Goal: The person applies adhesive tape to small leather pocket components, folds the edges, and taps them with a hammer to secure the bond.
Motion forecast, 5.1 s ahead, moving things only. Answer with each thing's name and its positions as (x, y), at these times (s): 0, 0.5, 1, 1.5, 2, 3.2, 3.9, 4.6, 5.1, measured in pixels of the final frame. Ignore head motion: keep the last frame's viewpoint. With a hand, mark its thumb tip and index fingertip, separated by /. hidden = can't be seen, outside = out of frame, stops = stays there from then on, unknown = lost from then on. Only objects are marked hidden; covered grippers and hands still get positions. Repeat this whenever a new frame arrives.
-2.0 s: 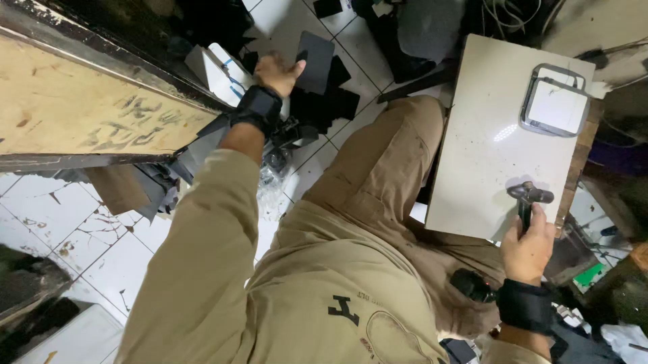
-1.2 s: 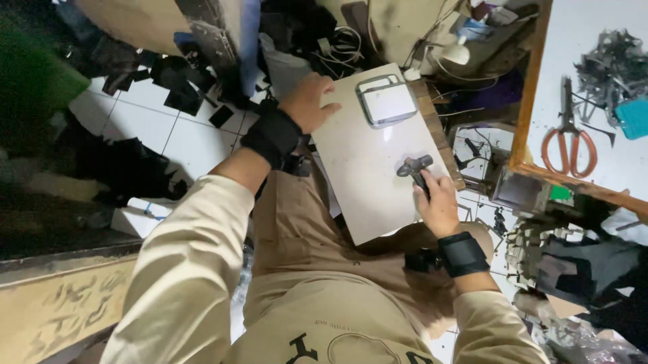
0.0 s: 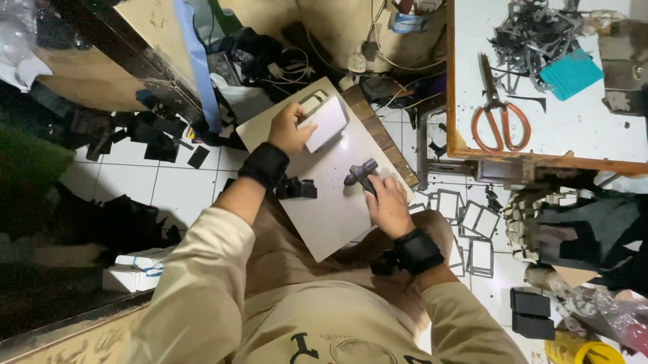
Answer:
ball-peen hammer: (371, 186) (370, 170) stops
black leather pocket piece with white card backing: (323, 124) (332, 200) (330, 206) (333, 199) (333, 195) (333, 200) (327, 202) stops
left hand: (316, 125)/(304, 116) (327, 190)/(322, 184) (320, 168)/(317, 177) (277, 148)/(281, 150) (321, 184)/(317, 182) (326, 204)/(321, 192) (325, 213)/(318, 201) (326, 211)/(318, 197) (325, 210)/(322, 186)
right hand: (367, 194)/(370, 177) (348, 188)/(347, 185) (346, 196)/(345, 191) (352, 189)/(352, 189) (354, 191)/(353, 183) (328, 178)/(327, 175) (333, 191)/(322, 182) (334, 188)/(325, 182) (340, 201)/(329, 187)

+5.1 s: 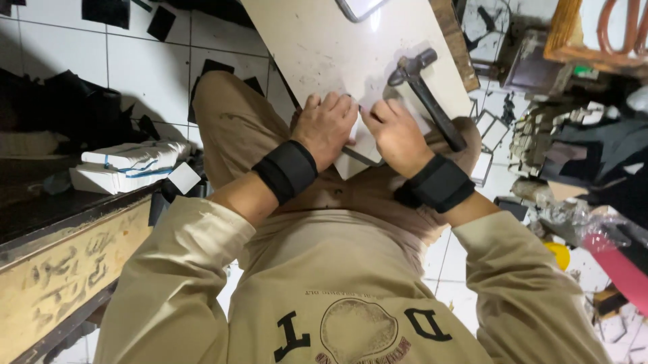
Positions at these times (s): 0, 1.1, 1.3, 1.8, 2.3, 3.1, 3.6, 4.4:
left hand: (351, 140)/(352, 109) (345, 140)/(348, 105) (345, 139)/(347, 105) (349, 129)/(352, 110) (346, 126)/(336, 119) (356, 139)/(352, 113) (351, 139)/(358, 98) (347, 135)/(362, 97)
right hand: (373, 130)/(362, 111) (397, 140)/(383, 123) (395, 136)/(384, 122) (387, 129)/(391, 108) (370, 107)/(371, 108) (371, 110)/(363, 99) (379, 126)/(366, 107) (373, 121)/(374, 112)

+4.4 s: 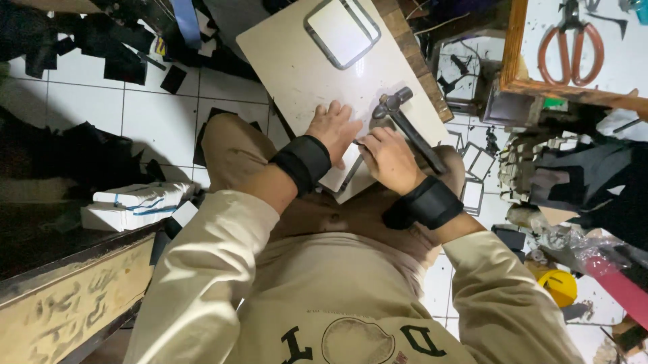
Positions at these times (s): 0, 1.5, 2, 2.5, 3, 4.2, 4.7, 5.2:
left hand: (340, 165)/(352, 131) (351, 169)/(347, 135) (348, 172)/(341, 141) (354, 172)/(352, 144) (353, 170)/(356, 141) (350, 168)/(363, 146) (350, 170)/(359, 148) (351, 171)/(351, 144)
right hand: (362, 151)/(362, 144) (355, 152)/(349, 142) (370, 156)/(359, 147) (369, 156)/(358, 142) (368, 154)/(363, 146) (373, 156)/(374, 151) (379, 156)/(370, 147) (382, 156)/(368, 144)

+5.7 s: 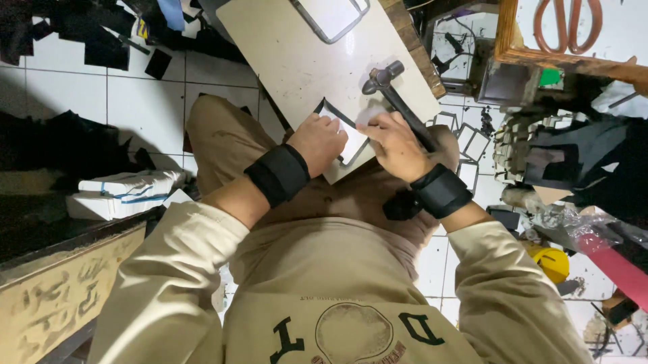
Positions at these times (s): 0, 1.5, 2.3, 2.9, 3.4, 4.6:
black leather pocket piece with white card backing: (335, 132) (358, 104) (355, 105) (357, 104) (356, 105) (361, 106)
left hand: (329, 147)/(332, 141) (334, 110)/(327, 90) (333, 109)/(329, 95) (334, 109)/(328, 90) stops
right hand: (376, 142)/(357, 128) (380, 112)/(391, 91) (378, 112)/(385, 93) (379, 112)/(389, 93) (376, 113)/(387, 90) (382, 112)/(394, 89)

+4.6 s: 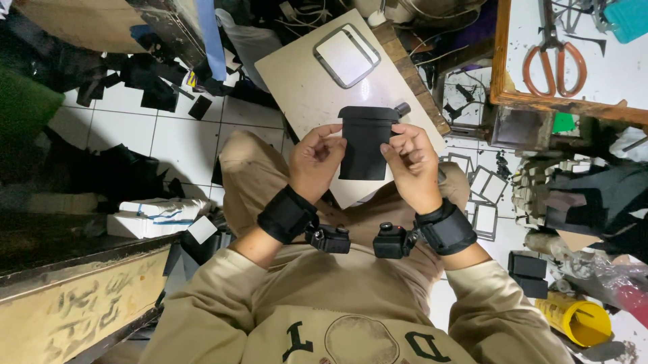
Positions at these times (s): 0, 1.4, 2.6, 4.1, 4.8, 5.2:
black leather pocket piece with white card backing: (366, 143) (335, 156) (340, 162) (349, 181) (343, 176) (335, 158)
left hand: (343, 145)/(341, 127) (338, 171)/(340, 162) (345, 163)/(340, 144) (349, 183)/(351, 157) (346, 176)/(352, 155) (343, 174)/(346, 158)
right hand: (384, 148)/(393, 129) (356, 178)/(353, 173) (365, 158)/(371, 148) (368, 166)/(359, 157) (373, 172)/(365, 163) (368, 173)/(360, 164)

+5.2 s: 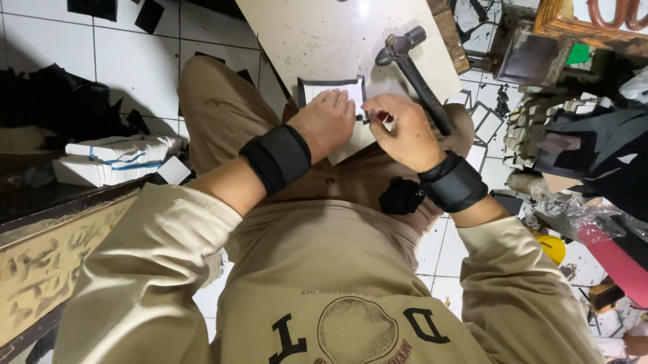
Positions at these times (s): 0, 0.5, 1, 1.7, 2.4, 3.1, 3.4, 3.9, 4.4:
left hand: (341, 119)/(344, 99) (334, 126)/(347, 104) (332, 127)/(345, 105) (334, 114)/(355, 112) (334, 115)/(360, 107) (335, 112)/(346, 105) (342, 111)/(346, 107) (342, 103)/(348, 100) (339, 106)/(344, 105)
right hand: (374, 120)/(365, 109) (368, 126)/(369, 122) (367, 122)/(369, 118) (371, 124)/(367, 116) (367, 121)/(365, 117) (361, 129)/(355, 125) (360, 129)/(355, 126) (361, 129)/(360, 123) (355, 129)/(354, 127)

